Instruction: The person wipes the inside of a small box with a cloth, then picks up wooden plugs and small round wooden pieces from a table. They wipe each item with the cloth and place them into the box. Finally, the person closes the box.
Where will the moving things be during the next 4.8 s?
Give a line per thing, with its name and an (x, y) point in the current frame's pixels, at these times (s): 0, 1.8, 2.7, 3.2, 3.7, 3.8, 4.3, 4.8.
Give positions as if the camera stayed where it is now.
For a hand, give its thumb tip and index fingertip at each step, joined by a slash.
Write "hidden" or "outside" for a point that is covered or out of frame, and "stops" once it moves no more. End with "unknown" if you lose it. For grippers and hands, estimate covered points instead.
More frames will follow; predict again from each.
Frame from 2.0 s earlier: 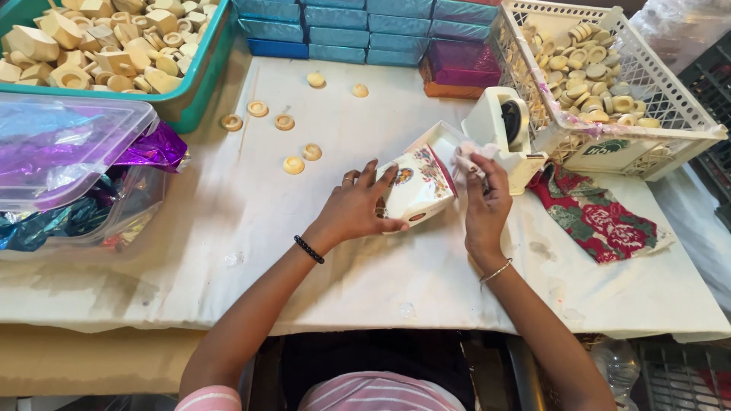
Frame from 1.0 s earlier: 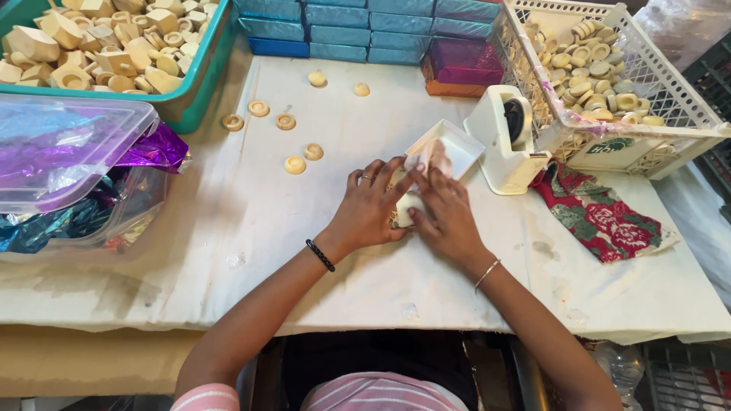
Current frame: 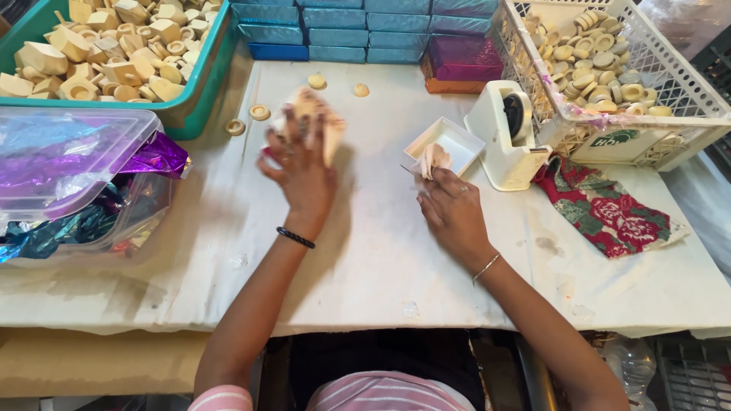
floral printed box lid: (306, 126) (238, 179) stops
pale pink wiping cloth: (432, 161) hidden hidden (416, 217) (398, 202) (397, 207) (408, 193) (431, 195)
faceted wooden plug with stem: hidden hidden hidden hidden hidden (360, 127) (367, 201) (405, 233)
left hand: (325, 167)/(314, 114) (143, 41)/(144, 53) (157, 33)/(156, 38) (173, 3)/(161, 8) (309, 62)/(304, 55) (345, 120)/(336, 112) (348, 206)/(352, 193) (377, 236)/(390, 230)

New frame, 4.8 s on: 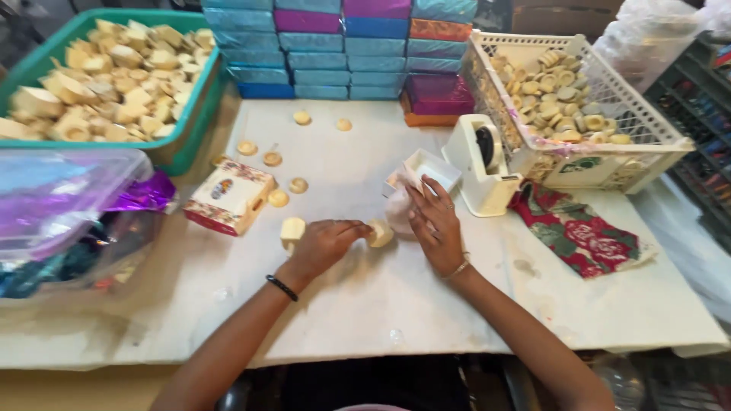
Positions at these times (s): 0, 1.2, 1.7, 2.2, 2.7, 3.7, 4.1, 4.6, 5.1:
pale pink wiping cloth: (401, 200) (375, 241) (372, 244) (390, 223) (369, 237) (383, 237) (387, 234) (397, 234) (390, 231)
left hand: (355, 236)/(366, 231) (355, 244)/(355, 239) (353, 249)/(348, 246) (362, 245)/(362, 241) (350, 251)/(353, 243) (366, 248)/(368, 242) (377, 249)/(371, 248) (370, 246)/(375, 234) (371, 235)/(364, 234)
right hand: (411, 213)/(410, 187) (377, 240)/(372, 226) (372, 256)/(365, 226) (395, 222)/(388, 207) (381, 254)/(370, 227) (383, 250)/(379, 220) (386, 232)/(385, 229) (392, 223)/(386, 227) (388, 229)/(391, 221)

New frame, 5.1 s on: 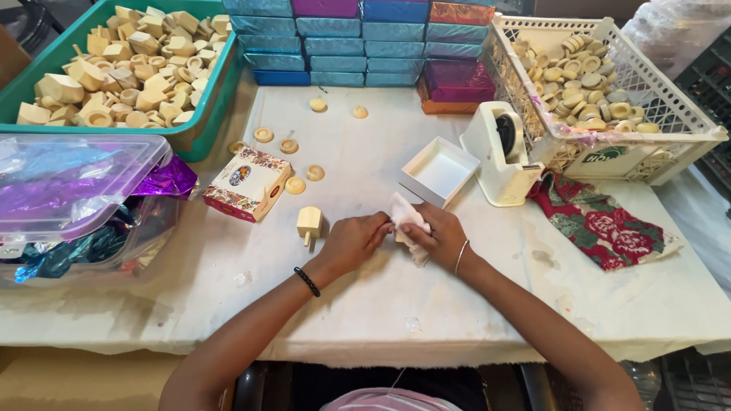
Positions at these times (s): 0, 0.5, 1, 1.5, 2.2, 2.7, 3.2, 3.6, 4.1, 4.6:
small white open box: (439, 172) (439, 172) (439, 172) (439, 172) (435, 169) (421, 176) (391, 200) (391, 207) stops
pale pink wiping cloth: (409, 223) (401, 223) (404, 212) (435, 181) (425, 193) (438, 201) (413, 230) (443, 198) stops
faceted wooden plug with stem: (402, 235) hidden hidden hidden hidden (429, 196) (406, 230) (400, 227) (400, 230) (410, 221)
left hand: (389, 227)/(382, 226) (377, 229)/(379, 220) (369, 216)/(372, 205) (349, 200)/(350, 196) (348, 201)/(349, 197) (350, 201)/(351, 198) (397, 252)/(403, 204) (395, 245)/(398, 196) (398, 249)/(397, 214) (391, 241)/(381, 196)
right hand: (406, 221)/(409, 213) (406, 222)/(402, 202) (404, 224)/(406, 196) (431, 185)/(446, 164) (426, 187)/(430, 174) (431, 187)/(434, 181) (404, 218)/(403, 213) (446, 184)/(444, 173) stops

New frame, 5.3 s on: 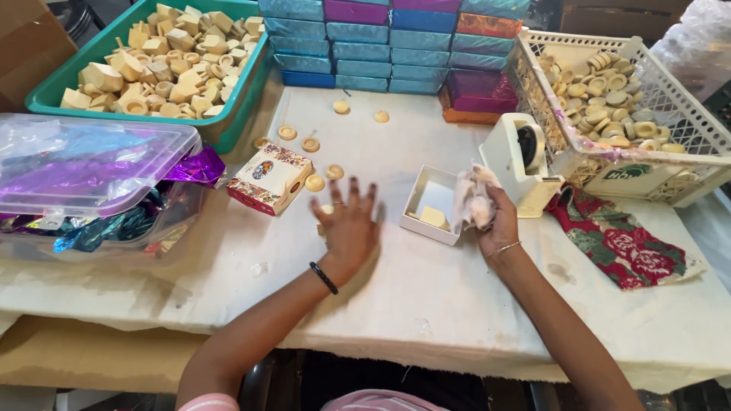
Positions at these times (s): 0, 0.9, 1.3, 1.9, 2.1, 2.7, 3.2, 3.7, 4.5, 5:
pale pink wiping cloth: (474, 199) (479, 194) (452, 217) (407, 242) (413, 248) (408, 235) (415, 255) (425, 253) stops
faceted wooden plug with stem: (324, 218) (388, 215) (420, 207) (425, 243) (426, 254) (428, 252) (429, 250) (427, 243) (419, 246) (418, 240)
left hand: (378, 215)/(376, 186) (375, 227)/(372, 214) (394, 219)/(402, 203) (394, 254)/(401, 247) (394, 249)/(398, 245) (397, 251)/(402, 246) (399, 249)/(404, 245) (394, 237)/(406, 227) (394, 238)/(399, 237) (397, 234)/(399, 226)
right hand: (488, 186)/(478, 174) (513, 185)/(485, 173) (471, 238)/(450, 205) (416, 242)/(411, 224) (418, 230)/(410, 239) (407, 248)/(408, 225) (419, 224)/(407, 240) (428, 218)/(407, 224) (425, 218)/(406, 235) (430, 213)/(412, 221)

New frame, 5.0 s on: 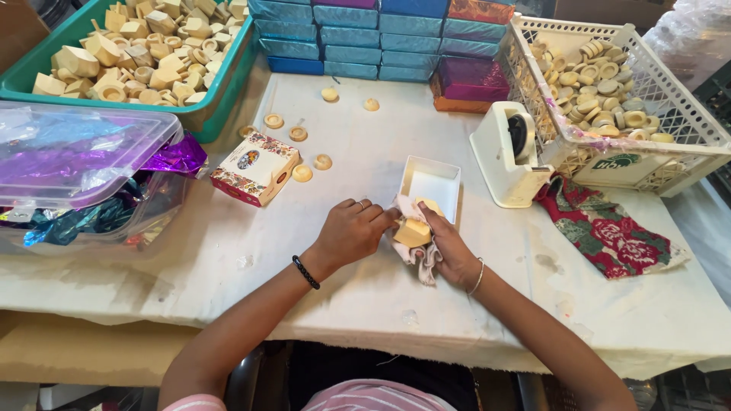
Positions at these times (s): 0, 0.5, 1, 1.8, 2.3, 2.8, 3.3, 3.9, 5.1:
pale pink wiping cloth: (418, 242) (411, 233) (413, 236) (411, 239) (419, 247) (424, 249) (438, 222) (460, 204) (412, 217)
faceted wooden plug with stem: (412, 232) (407, 223) (402, 215) (406, 230) (416, 233) (421, 234) (409, 222) (407, 230) (395, 218)
left hand: (390, 226)/(393, 217) (381, 217)/(388, 206) (383, 212)/(392, 200) (376, 222)/(387, 217) (399, 230)/(409, 211) (416, 250)/(416, 211) (415, 242)/(405, 205) (404, 220)/(413, 201) (395, 209)/(404, 216)
right hand: (424, 204)/(405, 211) (422, 223)/(400, 206) (427, 220)/(404, 210) (419, 224)/(404, 206) (427, 210)/(405, 213) (430, 210)/(407, 212) (454, 198)/(425, 199) (470, 196)/(464, 182) (427, 230)/(414, 208)

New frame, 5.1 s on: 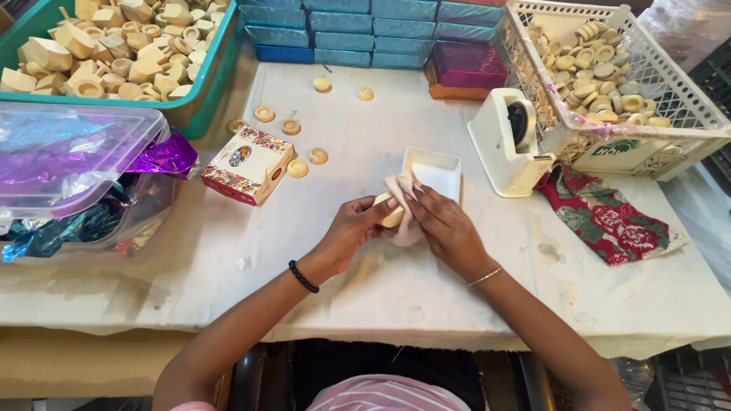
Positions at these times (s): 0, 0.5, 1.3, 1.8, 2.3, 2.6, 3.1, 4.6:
pale pink wiping cloth: (405, 208) (409, 243) (461, 200) (465, 199) (468, 200) (471, 202) (471, 203) (475, 207)
faceted wooden plug with stem: (388, 210) (397, 223) (410, 160) (433, 164) (428, 166) (427, 171) stops
left hand: (388, 201)/(398, 207) (393, 236)/(404, 206) (413, 175)/(417, 143) (434, 180)/(436, 154) (428, 183)/(436, 153) (429, 175)/(430, 152) (324, 168)/(308, 148) (382, 205)/(387, 192)
right hand: (422, 221)/(408, 199) (421, 219)/(417, 208) (484, 193)/(477, 193) (486, 195)/(481, 194) stops

